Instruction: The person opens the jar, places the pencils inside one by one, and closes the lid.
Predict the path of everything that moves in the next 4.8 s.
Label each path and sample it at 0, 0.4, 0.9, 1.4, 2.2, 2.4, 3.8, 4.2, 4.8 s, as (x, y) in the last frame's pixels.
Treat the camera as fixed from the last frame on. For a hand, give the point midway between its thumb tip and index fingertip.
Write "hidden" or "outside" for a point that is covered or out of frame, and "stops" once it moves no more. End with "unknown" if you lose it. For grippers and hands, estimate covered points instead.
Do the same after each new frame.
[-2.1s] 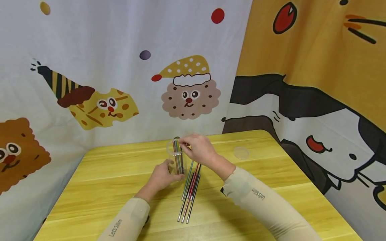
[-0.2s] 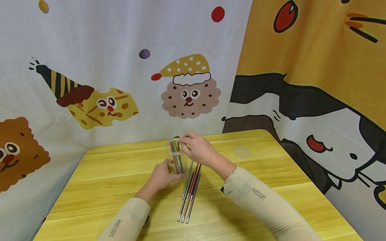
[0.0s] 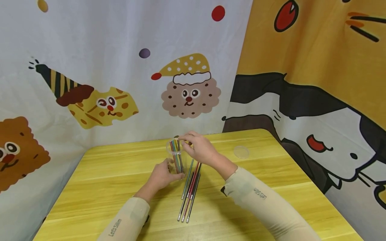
black pencil: (194, 198) (194, 198) (194, 198) (194, 198) (194, 200) (195, 200) (219, 169) (206, 151) (207, 153)
right hand: (181, 141) (198, 153) (209, 172) (206, 173) (205, 175) (205, 176) (208, 155) (206, 138) (207, 142)

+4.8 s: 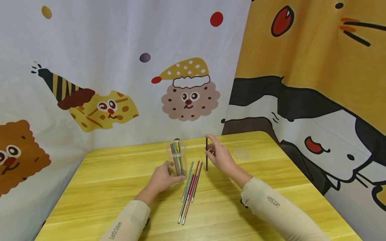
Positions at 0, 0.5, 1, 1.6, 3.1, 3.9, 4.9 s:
black pencil: (207, 155) (200, 131) (184, 128) (182, 148) (180, 158) stops
right hand: (206, 144) (203, 121) (185, 116) (179, 136) (179, 144) (204, 170) (206, 173)

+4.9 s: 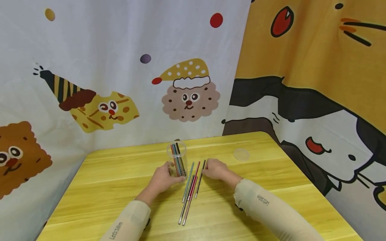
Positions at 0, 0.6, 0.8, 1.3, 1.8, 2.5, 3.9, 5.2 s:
dark brown pencil: (200, 179) (218, 175) (221, 170) (215, 160) (210, 151) (211, 154) (181, 159) hidden
right hand: (206, 173) (217, 165) (217, 163) (212, 148) (211, 140) (211, 143) (179, 144) (173, 148)

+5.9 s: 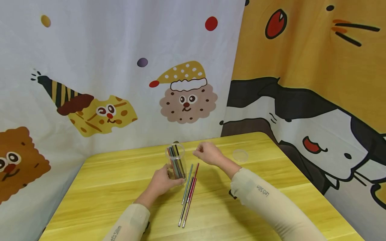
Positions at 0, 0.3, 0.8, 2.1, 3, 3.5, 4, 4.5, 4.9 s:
red pencil: (189, 202) (189, 202) (193, 195) (210, 158) (215, 160) (215, 161) (218, 160) (206, 130) (179, 133)
right hand: (195, 153) (201, 172) (201, 173) (207, 145) (214, 149) (215, 152) (219, 154) (210, 123) (179, 123)

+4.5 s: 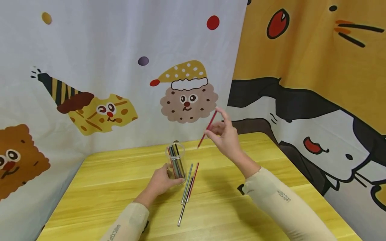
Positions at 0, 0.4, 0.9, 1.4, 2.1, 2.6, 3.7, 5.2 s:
red pencil: (207, 129) (179, 132) (179, 158) (179, 161) (179, 161) (179, 160) (179, 160) hidden
red pencil: (193, 182) (193, 182) (193, 182) (193, 182) (193, 182) (193, 182) (193, 184) (215, 155)
right hand: (211, 122) (180, 122) (174, 142) (175, 148) (175, 146) (175, 144) (197, 175) (214, 145)

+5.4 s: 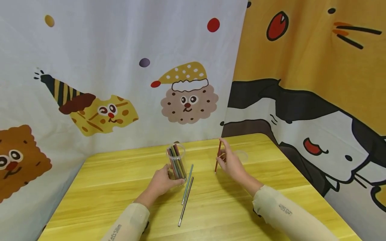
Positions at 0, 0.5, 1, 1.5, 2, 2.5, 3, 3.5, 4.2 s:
red pencil: (218, 156) (219, 157) (213, 156) (180, 127) (179, 162) (179, 163) (178, 165) (178, 164) hidden
right hand: (219, 148) (221, 150) (214, 145) (183, 118) (173, 147) (174, 151) (171, 151) (170, 150) (194, 151)

